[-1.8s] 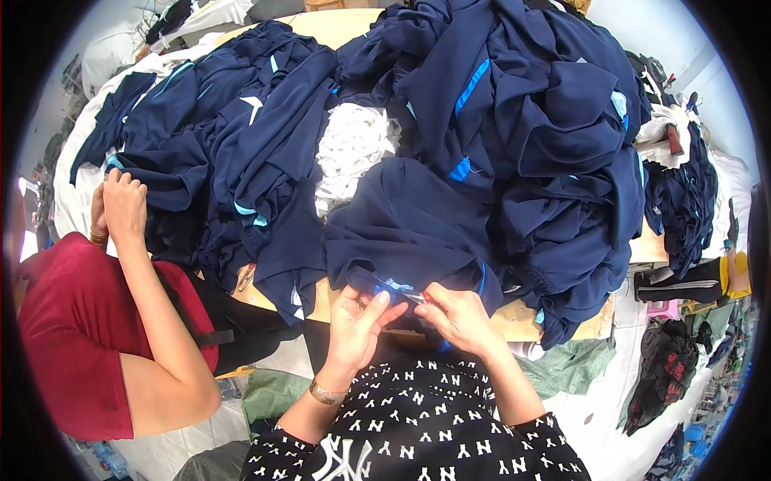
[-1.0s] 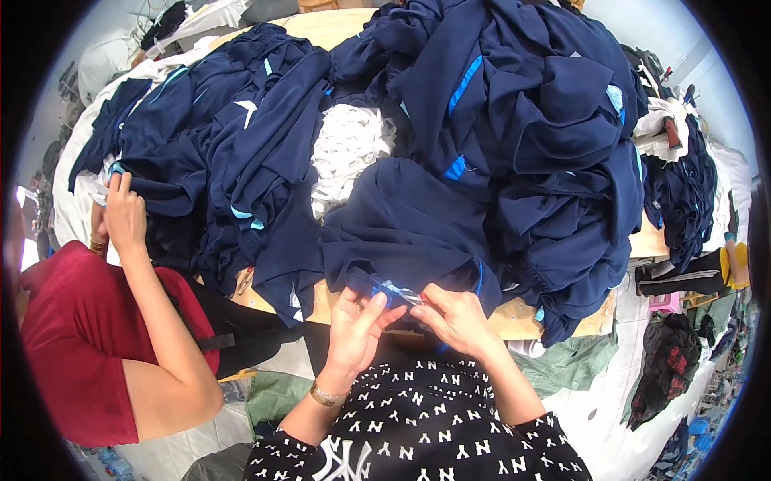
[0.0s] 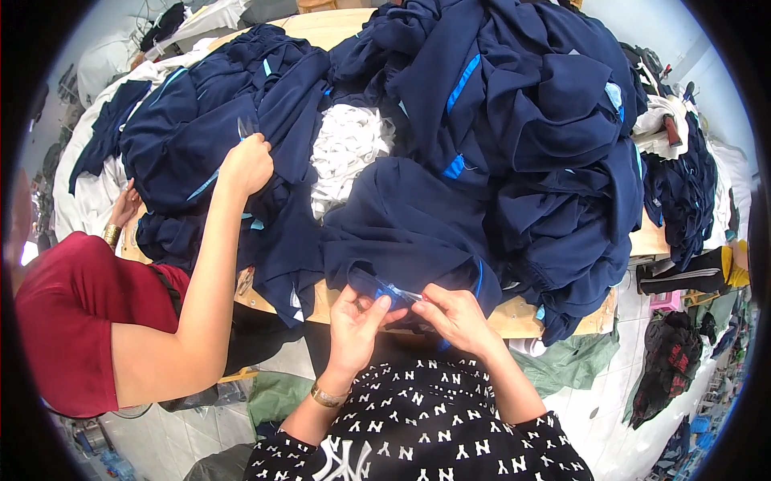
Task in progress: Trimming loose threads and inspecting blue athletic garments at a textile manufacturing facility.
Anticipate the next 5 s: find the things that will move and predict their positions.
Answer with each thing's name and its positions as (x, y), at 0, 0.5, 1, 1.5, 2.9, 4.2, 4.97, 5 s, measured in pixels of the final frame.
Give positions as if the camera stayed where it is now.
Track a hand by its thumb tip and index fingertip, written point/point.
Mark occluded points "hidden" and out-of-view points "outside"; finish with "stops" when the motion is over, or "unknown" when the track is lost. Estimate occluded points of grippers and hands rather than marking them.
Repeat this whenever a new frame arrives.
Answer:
red-handled thread snips: (419, 297) (439, 292) (448, 287) (433, 333) (409, 301) (500, 258) (440, 254) (442, 252)
navy shorts with blue trim: (405, 240) (407, 240) (410, 240) (408, 239) (425, 239) (417, 251) (404, 246) (406, 242)
left hand: (386, 299)/(382, 284) (376, 292)/(376, 277) (389, 298)/(381, 283) (405, 302)/(387, 278) (383, 292)/(386, 296) (408, 237)/(412, 250) (388, 303)/(378, 294) (384, 296)/(373, 282)
right hand: (414, 307)/(432, 309) (419, 292)/(427, 288) (428, 287)/(430, 285) (409, 342)/(411, 329) (411, 305)/(421, 294) (470, 260)/(494, 268) (433, 265)/(450, 258) (435, 264)/(450, 257)

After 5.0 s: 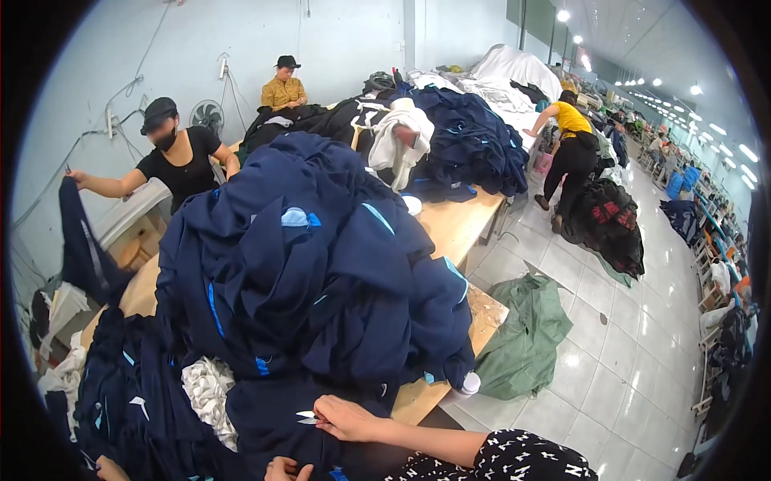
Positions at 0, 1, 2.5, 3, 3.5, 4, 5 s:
red-handled thread snips: (312, 417) (323, 421) (383, 393) (367, 388) (351, 385) (357, 404) (394, 364)
navy shorts with blue trim: (287, 430) (286, 425) (298, 428) (297, 428) (283, 430) (284, 433) (303, 419)
left hand: (310, 469)/(295, 467) (267, 427)/(257, 412) (283, 436)/(275, 434) (326, 455)/(318, 455) (346, 429)/(329, 419) (341, 444)/(330, 428) (314, 445)/(281, 444)
right hand: (317, 427)/(319, 416) (306, 444)/(314, 419) (365, 397)/(373, 392) (360, 401)/(365, 391) (335, 408)/(346, 403) (337, 413)/(349, 401) (343, 361)/(365, 364)

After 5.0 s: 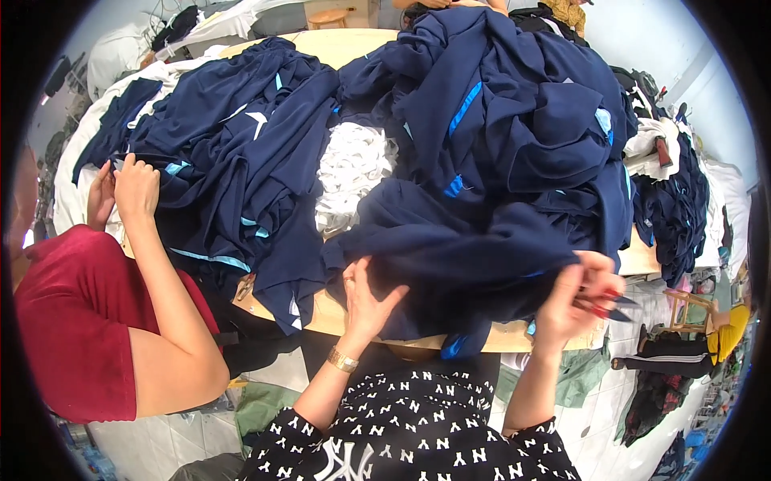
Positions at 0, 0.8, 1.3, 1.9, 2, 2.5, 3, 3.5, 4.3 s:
red-handled thread snips: (606, 305) (627, 261) (592, 263) (477, 262) (462, 264) (477, 282) (442, 291) (439, 287) (476, 281)
navy shorts with blue trim: (446, 265) (432, 254) (449, 268) (438, 268) (431, 269) (426, 279) (427, 274) (428, 273) (402, 275)
left hand: (401, 288)/(370, 260) (302, 195)/(289, 188) (423, 259)/(415, 248) (410, 242)/(409, 237) (408, 246)/(406, 235) (416, 256)/(411, 243) (415, 255)/(411, 242) (418, 260)/(412, 242) (344, 285)/(344, 303)
right hand: (570, 261)/(584, 282) (609, 230)/(615, 248) (580, 239)/(588, 255) (452, 259)/(476, 259) (433, 269)/(454, 268) (446, 275)/(468, 280) (430, 299)/(446, 298) (429, 296)/(448, 297) (456, 285)/(472, 283)

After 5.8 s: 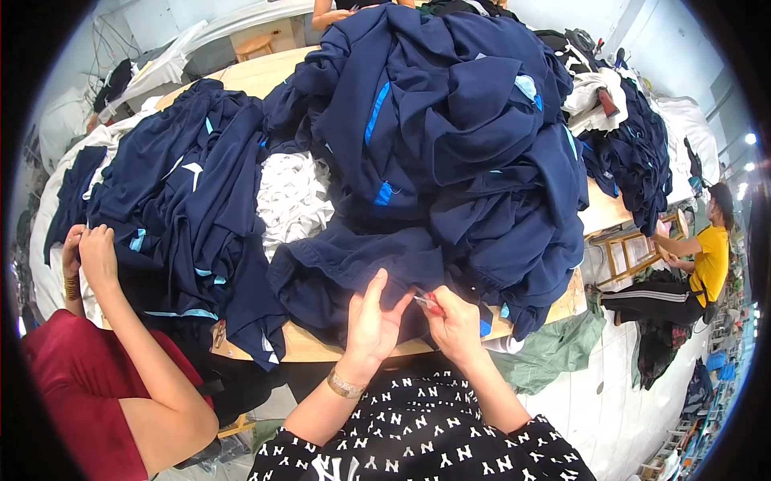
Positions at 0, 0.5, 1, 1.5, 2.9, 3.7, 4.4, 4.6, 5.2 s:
red-handled thread snips: (426, 301) (423, 295) (418, 293) (395, 292) (463, 271) (491, 272) (592, 267) (590, 279) (577, 287)
navy shorts with blue trim: (359, 277) (356, 276) (358, 277) (468, 275) (366, 302) (342, 317) (337, 284) (372, 291) (364, 288)
left hand: (380, 275)/(388, 270) (381, 274)/(385, 277) (382, 277)/(391, 271) (344, 283)/(382, 281) (351, 271)/(342, 255) (304, 271)/(294, 267) (224, 147)/(241, 136) (337, 260)/(325, 229) (313, 208)/(306, 206)
right hand: (418, 304)/(435, 301) (411, 305)/(435, 305) (408, 303)/(432, 301) (390, 306)/(410, 291) (436, 281)/(453, 292) (480, 254)/(484, 267) (563, 247)/(567, 267) (561, 264)/(565, 282) (549, 276)/(554, 291)

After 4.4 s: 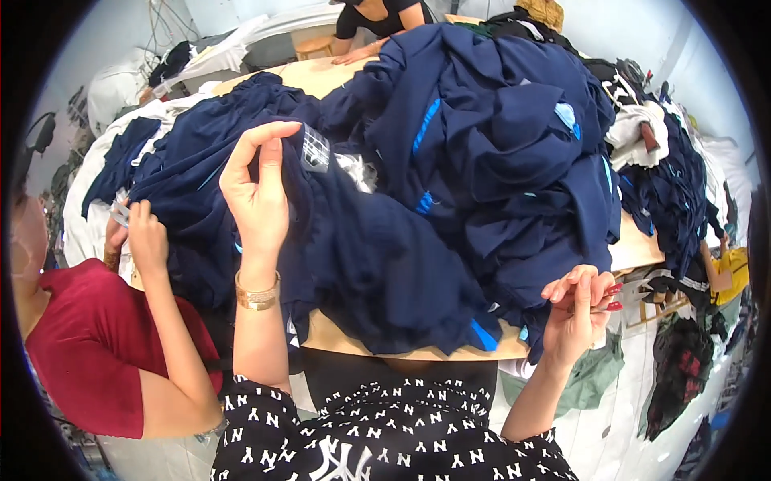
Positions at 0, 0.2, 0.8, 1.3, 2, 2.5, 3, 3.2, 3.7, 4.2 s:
red-handled thread snips: (611, 298) (609, 312) (596, 319) (587, 309) (552, 303) (434, 328) (447, 339) (467, 329) (540, 330) (527, 329)
navy shorts with blue trim: (373, 265) (394, 283) (389, 280) (374, 245) (242, 145) (235, 126) stops
navy shorts with blue trim: hidden hidden hidden hidden (378, 287) (378, 287) (370, 292) (375, 278) (411, 279) (410, 279)
left hand: (291, 139)/(306, 132) (377, 259)/(370, 228) (361, 207)/(355, 205) (330, 139)/(341, 125) (237, 74)/(226, 83) (341, 287)/(338, 297) (352, 293)/(361, 296) (383, 292)/(387, 301) (391, 299)/(407, 298) (363, 284)/(397, 277)
right hand: (586, 275)/(588, 295) (584, 293)/(585, 312) (571, 304)/(574, 319) (565, 296)/(571, 309) (522, 295)/(532, 308) (406, 335)/(420, 326) (421, 343)/(446, 345) (434, 322)/(457, 328) (512, 295)/(516, 320) (469, 325)/(497, 346)

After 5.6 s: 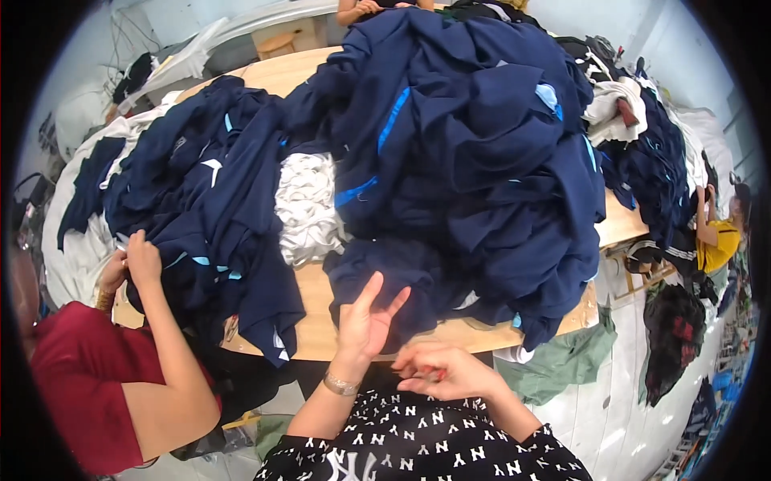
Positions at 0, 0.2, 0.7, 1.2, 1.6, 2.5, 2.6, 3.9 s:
red-handled thread snips: (425, 372) (438, 299) (415, 300) (413, 297) (443, 277) (441, 298) (449, 300) (434, 300)
left hand: (371, 279)/(376, 273) (371, 282)/(372, 275) (370, 286)/(374, 272) (377, 288)/(372, 270) (361, 283)/(371, 266) (382, 291)/(379, 272) (381, 287)/(378, 270) (334, 283)/(399, 267)
right hand: (403, 375)/(424, 372) (419, 315)/(436, 312) (404, 308)/(427, 309) (402, 307)/(427, 307) (421, 288)/(438, 294) (405, 307)/(432, 307) (417, 307)/(442, 307) (411, 308)/(434, 289)

